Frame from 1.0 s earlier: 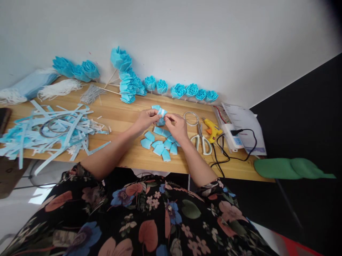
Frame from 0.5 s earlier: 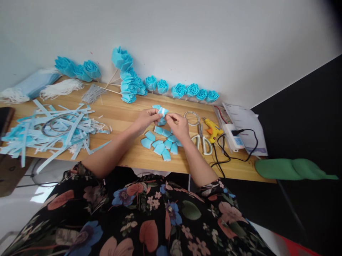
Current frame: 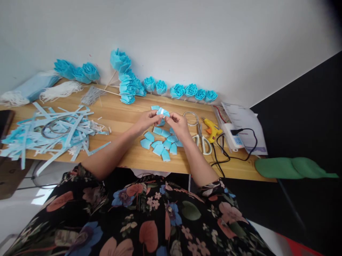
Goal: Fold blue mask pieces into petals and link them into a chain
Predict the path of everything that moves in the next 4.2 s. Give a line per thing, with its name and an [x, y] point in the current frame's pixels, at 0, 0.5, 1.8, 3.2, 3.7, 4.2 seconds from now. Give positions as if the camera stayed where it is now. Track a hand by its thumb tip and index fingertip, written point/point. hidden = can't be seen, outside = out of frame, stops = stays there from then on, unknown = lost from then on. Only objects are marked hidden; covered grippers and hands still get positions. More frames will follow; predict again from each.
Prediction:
blue and white mask piece: [163, 113] [161, 114] [166, 114] [169, 106] [163, 110] [160, 112]
small pale mask scrap: hidden hidden hidden [142, 92] [133, 101] [125, 108]
left hand: [165, 116]/[160, 120] [162, 119]/[159, 120] [162, 118]/[163, 119] [136, 94]/[136, 98] [114, 109]/[111, 95] [160, 109]/[157, 112]
right hand: [165, 117]/[167, 122] [167, 117]/[164, 121] [165, 118]/[165, 121] [171, 113]/[171, 116] [167, 115]/[166, 119] [164, 116]/[161, 117]

